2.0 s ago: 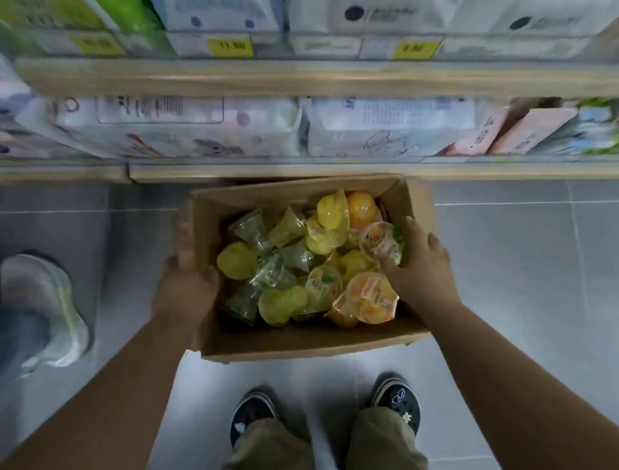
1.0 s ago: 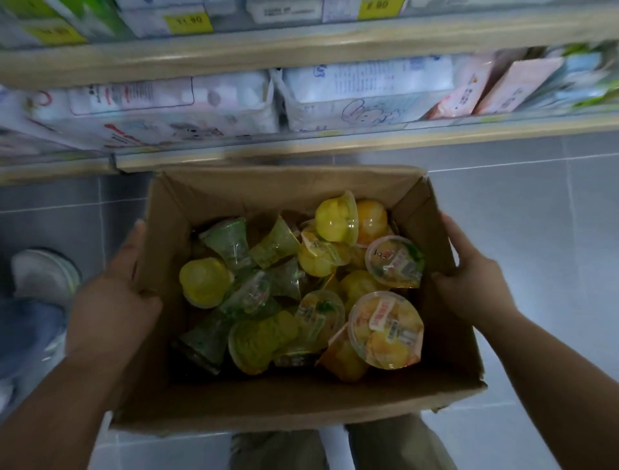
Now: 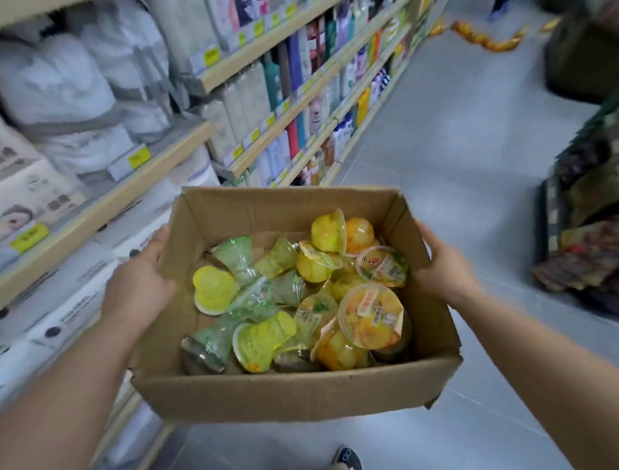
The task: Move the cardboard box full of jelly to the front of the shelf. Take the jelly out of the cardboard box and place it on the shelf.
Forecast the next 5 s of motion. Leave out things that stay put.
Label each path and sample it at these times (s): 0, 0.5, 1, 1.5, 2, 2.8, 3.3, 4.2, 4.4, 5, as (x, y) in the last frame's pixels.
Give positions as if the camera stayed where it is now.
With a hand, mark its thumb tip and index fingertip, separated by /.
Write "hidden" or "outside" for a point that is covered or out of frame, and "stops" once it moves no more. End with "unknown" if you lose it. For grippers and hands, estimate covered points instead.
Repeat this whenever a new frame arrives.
cardboard box: (295, 305) (409, 212) (422, 160) (466, 110) (507, 60) (568, 92) (528, 161) (511, 180) stops
tall yellow jelly cup: (214, 290) (214, 290) (214, 290) (214, 290) (214, 290) (214, 290) (214, 290) (214, 290) (214, 290) (505, 179)
tall green jelly cup: (251, 301) (251, 301) (251, 301) (251, 301) (251, 301) (251, 301) (251, 301) (251, 301) (251, 301) (502, 183)
left hand: (165, 281)/(167, 222) (318, 158)/(331, 127) (365, 115)/(381, 92) (419, 72)/(433, 56) (477, 26)/(496, 15) (570, 64)/(593, 66) (527, 142)/(549, 143) (508, 163)/(514, 166) (504, 172)/(510, 177) (506, 176)/(506, 178)
right hand: (416, 264)/(413, 215) (532, 206)/(533, 161) (515, 176)/(528, 146) (539, 124)/(555, 103) (565, 77)/(590, 61) (581, 127)/(610, 126) (531, 186)/(553, 189) (507, 175)/(510, 177) (498, 177)/(508, 183) (494, 181)/(507, 182)

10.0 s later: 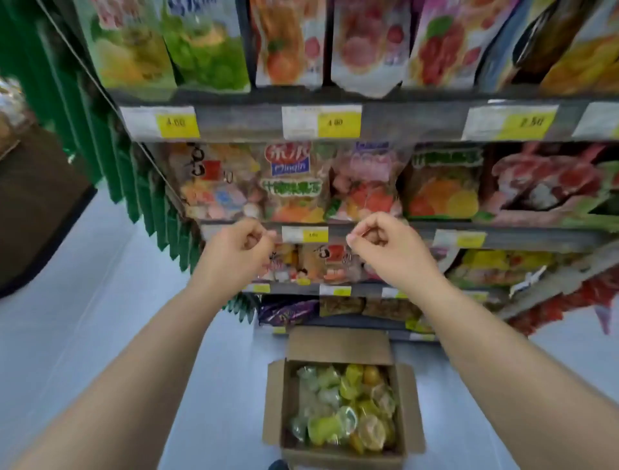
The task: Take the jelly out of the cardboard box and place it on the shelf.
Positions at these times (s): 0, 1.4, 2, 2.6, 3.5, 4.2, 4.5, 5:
tall green jelly cup: (309, 377) (308, 374) (305, 383) (289, 324) hidden hidden hidden hidden
tall yellow jelly cup: (329, 377) (322, 375) (320, 382) (330, 327) hidden hidden hidden hidden
left hand: (273, 230)/(270, 246) (313, 376)/(300, 366) (312, 385)/(302, 373) (303, 330)/(284, 298) unknown
right hand: (344, 233)/(352, 241) (321, 365)/(337, 364) (322, 382)/(320, 371) (335, 324)/(328, 307) unknown

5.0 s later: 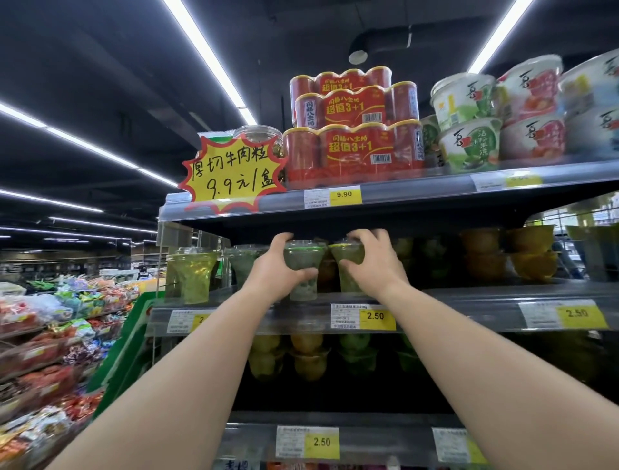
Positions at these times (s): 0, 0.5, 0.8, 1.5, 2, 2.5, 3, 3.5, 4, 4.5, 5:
tall green jelly cup: hidden hidden hidden hidden hidden hidden hidden outside outside outside (377, 302)
tall pale jelly cup with yellow-green lid: hidden hidden hidden hidden hidden hidden hidden hidden outside outside (502, 404)
left hand: (316, 268)/(290, 231) (289, 279)/(273, 237) (281, 336)/(273, 345) outside unknown
right hand: (341, 255)/(347, 231) (335, 268)/(345, 238) (319, 334)/(321, 340) outside unknown

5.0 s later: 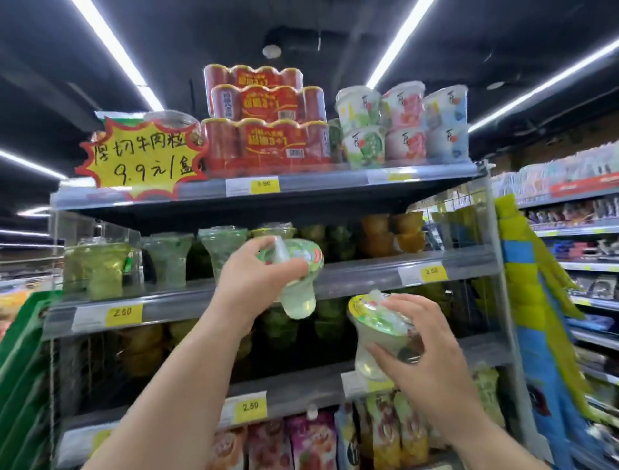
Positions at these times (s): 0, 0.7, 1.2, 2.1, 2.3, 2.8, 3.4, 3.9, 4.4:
tall green jelly cup: (294, 274) (327, 240) (324, 245) stops
tall pale jelly cup with yellow-green lid: (380, 332) (443, 280) (390, 230) (360, 238) stops
left hand: (303, 260)/(279, 231) (347, 219)/(308, 212) (342, 232)/(318, 214) (329, 249)/(319, 211) (322, 251)/(310, 225) (284, 468)/outside outside unknown
right hand: (367, 349)/(377, 306) (434, 293)/(446, 255) (383, 229)/(389, 204) (349, 239)/(361, 208) (346, 246)/(355, 223) outside outside unknown

